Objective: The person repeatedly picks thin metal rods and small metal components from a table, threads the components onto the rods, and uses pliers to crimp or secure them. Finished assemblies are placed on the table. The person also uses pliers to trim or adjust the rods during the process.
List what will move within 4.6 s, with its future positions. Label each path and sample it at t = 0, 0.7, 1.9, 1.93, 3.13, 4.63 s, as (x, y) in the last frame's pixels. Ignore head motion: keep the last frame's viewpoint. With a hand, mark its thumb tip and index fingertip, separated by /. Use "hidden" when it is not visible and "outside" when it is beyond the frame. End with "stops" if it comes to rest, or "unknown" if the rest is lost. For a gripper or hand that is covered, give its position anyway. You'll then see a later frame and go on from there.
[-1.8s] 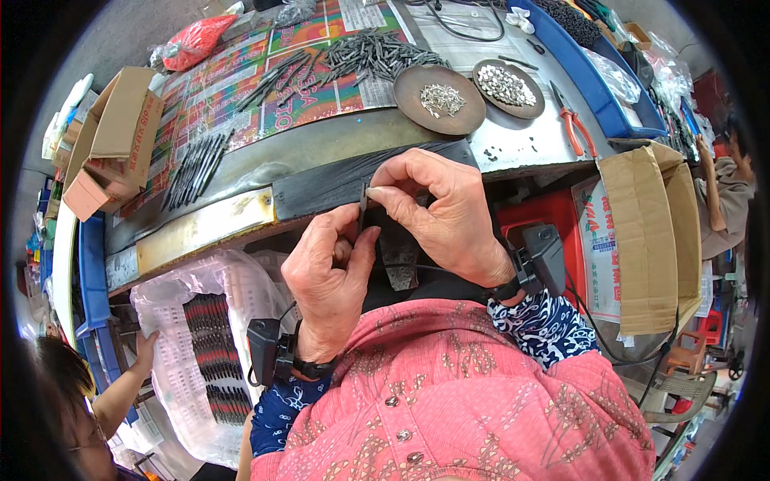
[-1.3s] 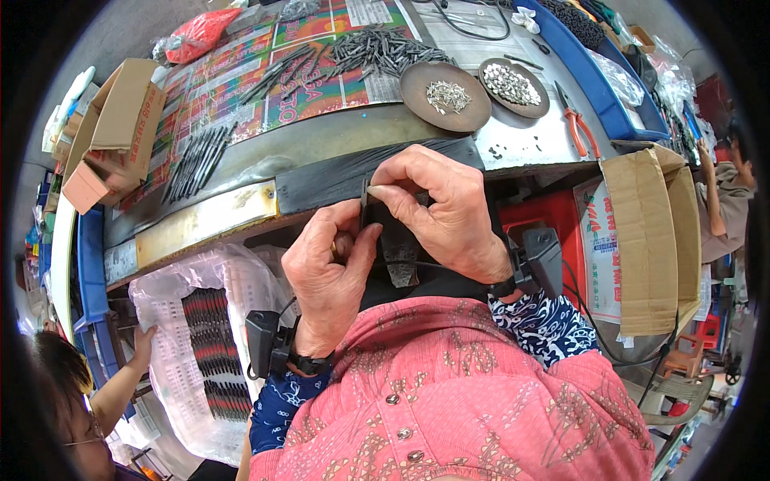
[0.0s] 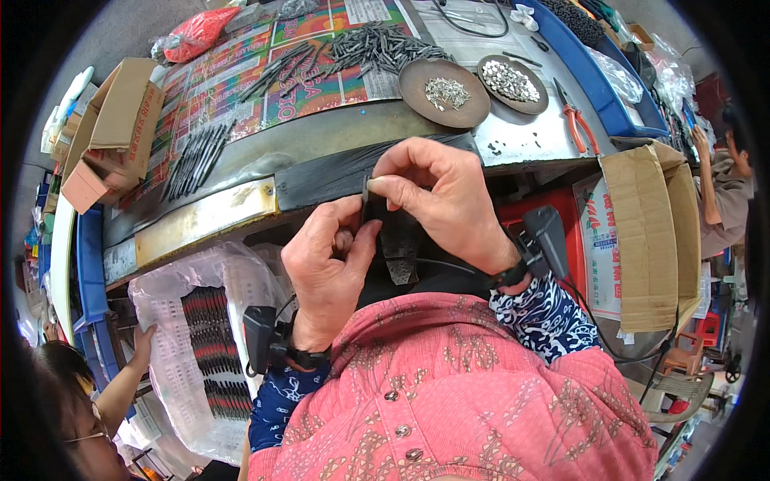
left hand: (368, 226)/(359, 204) (352, 197)/(354, 198) (304, 199)/(305, 208) (305, 199)/(306, 207) (345, 215)/(347, 216) (345, 213)/(350, 215)
right hand: (377, 184)/(380, 179) (360, 187)/(358, 185) (317, 77)/(318, 73) (317, 77)/(317, 73) (362, 174)/(360, 162) (355, 176)/(353, 166)

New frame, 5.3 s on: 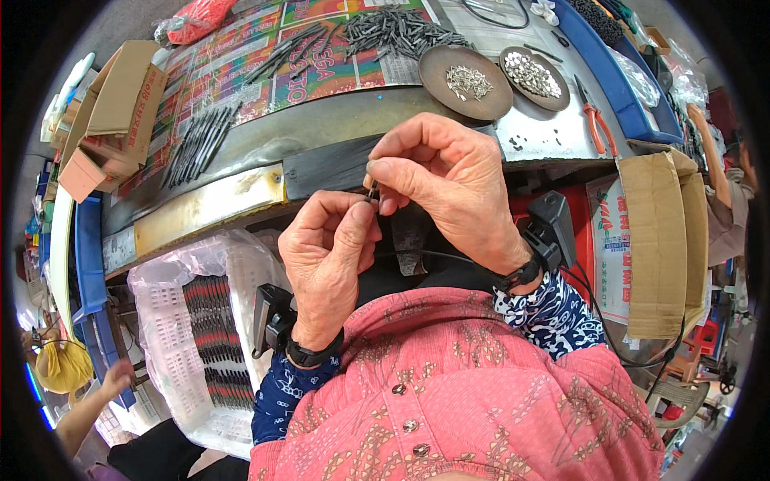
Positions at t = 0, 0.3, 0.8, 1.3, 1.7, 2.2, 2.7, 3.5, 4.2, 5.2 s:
thin black metal rod: (369, 198) (369, 198) (368, 198) (369, 198) (356, 173) (354, 130) (365, 132) (372, 134) (363, 138) (388, 158)
short black slotted piece: (373, 190) (374, 188) (373, 189) (369, 191) (358, 162) (354, 119) (366, 123) (376, 125) (367, 130) (393, 144)
red-handled pliers: (591, 113) (591, 113) (591, 113) (591, 113) (591, 113) (584, 106) (586, 80) (538, 75) (532, 63) (590, 111)
right hand: (377, 164)/(377, 161) (376, 162)/(378, 158) (374, 167)/(373, 159) (367, 177)/(371, 167) (487, 101)/(487, 95) (577, 117)/(598, 108) (592, 97)/(603, 95) (475, 115)/(489, 91) (533, 94)/(542, 92) (548, 106)/(562, 95)

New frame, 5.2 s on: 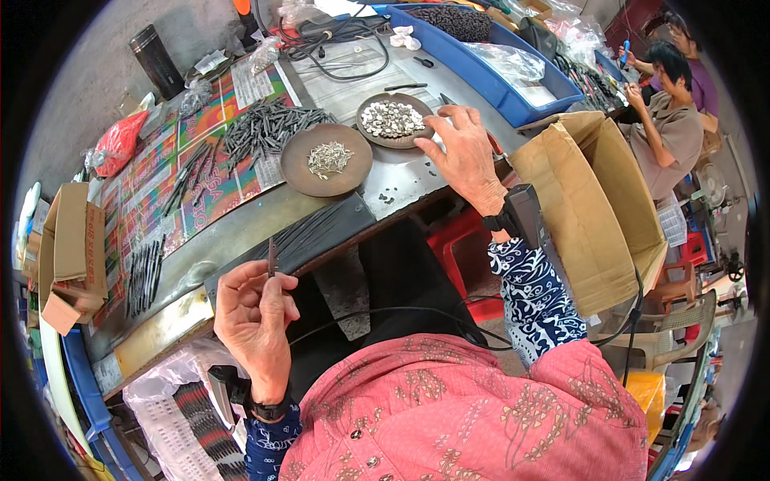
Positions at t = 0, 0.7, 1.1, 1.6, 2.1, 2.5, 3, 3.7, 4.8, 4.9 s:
thin black metal rod: (272, 262) (276, 265) (288, 269) (292, 273) (294, 281) (296, 284) (301, 284) (284, 275) (261, 279) (250, 285)
short black slotted piece: (272, 249) (276, 250) (292, 258) (297, 261) (300, 267) (303, 270) (308, 270) (288, 260) (259, 261) (246, 267)
red-handled pliers: (463, 117) (463, 117) (463, 117) (463, 117) (463, 117) (463, 117) (463, 117) (463, 117) (444, 109) (385, 188)
left hand: (274, 280)/(267, 268) (274, 283)/(268, 265) (288, 293)/(280, 289) (291, 296)/(277, 293) (290, 300)/(279, 300) (293, 304)/(281, 302) (298, 305)/(287, 303) (283, 296)/(272, 280) (263, 296)/(261, 280) (249, 301)/(249, 285)
right hand: (419, 140)/(431, 121) (415, 146)/(424, 129) (411, 144)/(414, 139) (355, 208)/(353, 201) (304, 288)/(289, 276) (307, 291)/(293, 278) (304, 293)/(295, 280) (354, 161)/(347, 154) (429, 138)/(440, 131) (385, 225)/(379, 198)

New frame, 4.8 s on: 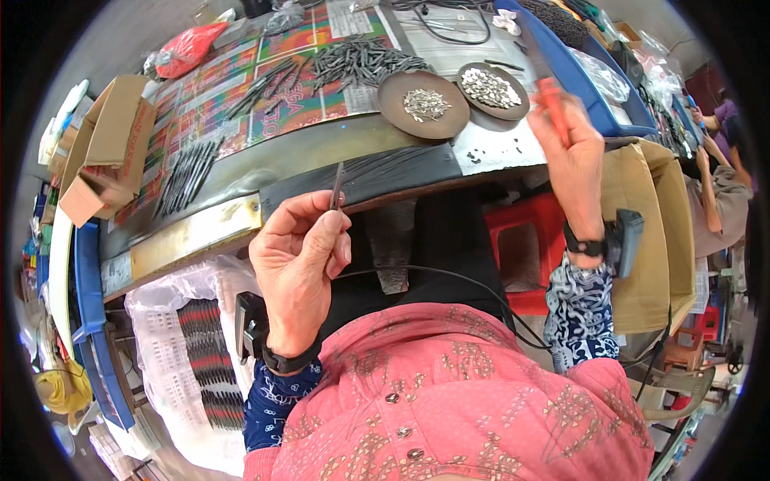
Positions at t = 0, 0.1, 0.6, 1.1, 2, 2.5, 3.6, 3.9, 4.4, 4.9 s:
thin black metal rod: (336, 195) (321, 199) (285, 211) (289, 211) (298, 211) (297, 205) (313, 195) (316, 197) (334, 195) (346, 200)
short black slotted piece: (339, 176) (323, 178) (284, 191) (288, 191) (299, 191) (300, 188) (314, 180) (317, 182) (337, 177) (349, 180)
red-handled pliers: (547, 94) (481, 145) (379, 210) (381, 214) (389, 214) (386, 210) (556, 114) stops
small silver cap: hidden hidden hidden hidden hidden hidden hidden hidden (480, 119) (349, 215)
left hand: (334, 214)/(334, 197) (316, 214)/(320, 199) (279, 229)/(284, 212) (283, 231)/(286, 215) (294, 230)/(292, 212) (298, 229)/(287, 209) (306, 214)/(303, 201) (310, 216)/(307, 202) (327, 217)/(324, 203) (335, 222)/(336, 206)
right hand: (532, 114)/(540, 112) (477, 178)/(478, 151) (406, 234)/(409, 219) (403, 236)/(410, 223) (408, 222)/(424, 218) (407, 218)/(419, 210) (510, 116)/(524, 101) (497, 123)/(509, 105) (487, 121)/(486, 116) (360, 216)/(360, 202)

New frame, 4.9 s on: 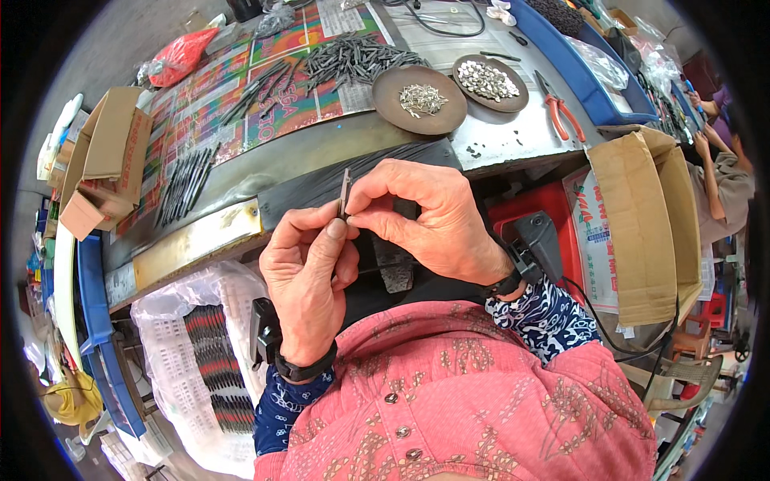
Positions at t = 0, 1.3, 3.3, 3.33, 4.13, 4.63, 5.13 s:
thin black metal rod: (344, 202) (340, 205) (333, 211) (334, 212) (327, 200) (330, 192) (280, 209)
short black slotted piece: (346, 182) (346, 185) (337, 192) (336, 192) (327, 187) (332, 180) (287, 198)
left hand: (334, 225)/(334, 208) (334, 227)/(331, 211) (324, 236)/(324, 220) (325, 237)/(325, 220) (322, 233)/(319, 223) (327, 229)/(326, 215) (268, 228)/(269, 215)
right hand: (359, 217)/(358, 203) (352, 216)/(365, 197) (334, 198)/(360, 116) (331, 208)/(351, 124) (320, 221)/(345, 211) (321, 212)/(347, 207) (368, 162)/(392, 164)

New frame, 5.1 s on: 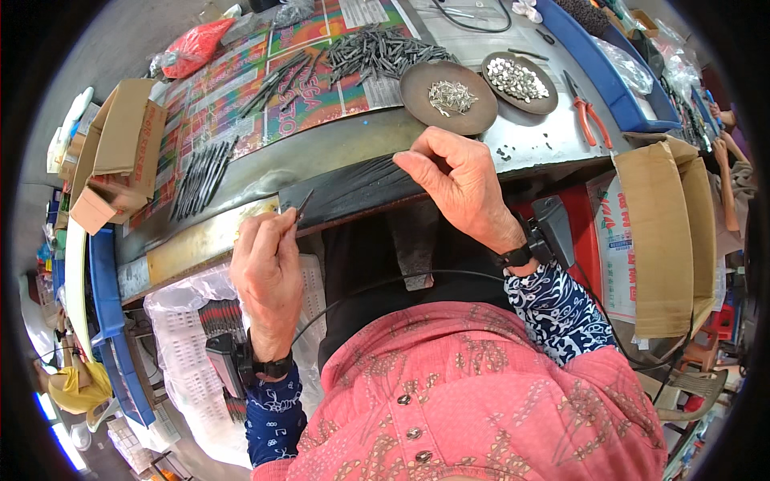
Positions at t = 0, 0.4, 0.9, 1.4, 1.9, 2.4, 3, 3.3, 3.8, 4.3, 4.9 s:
thin black metal rod: (302, 207) (271, 190) (239, 172) hidden hidden hidden hidden hidden hidden hidden hidden
short black slotted piece: (309, 196) (277, 181) (242, 164) hidden hidden hidden hidden hidden hidden hidden hidden
thin black metal rod: hidden hidden hidden hidden hidden hidden hidden hidden (263, 87) (357, 173) (387, 213)
left hand: (289, 226)/(290, 214) (342, 192)/(352, 178) (236, 185)/(233, 179) (189, 177)/(184, 173) (188, 172)/(186, 168) (240, 148)/(236, 146) (260, 100)/(257, 98) (269, 100)/(261, 98) (259, 94)/(253, 95) (349, 193)/(345, 174) (384, 250)/(388, 224)
right hand: (397, 162)/(420, 165) (390, 171)/(414, 168) (396, 172)/(419, 169) (435, 149)/(453, 147) (455, 135)/(471, 111) (450, 141)/(467, 122) (460, 138)/(465, 130) (462, 134)/(466, 129) (464, 133)/(468, 125) (430, 170)/(429, 160) (403, 187)/(401, 175)

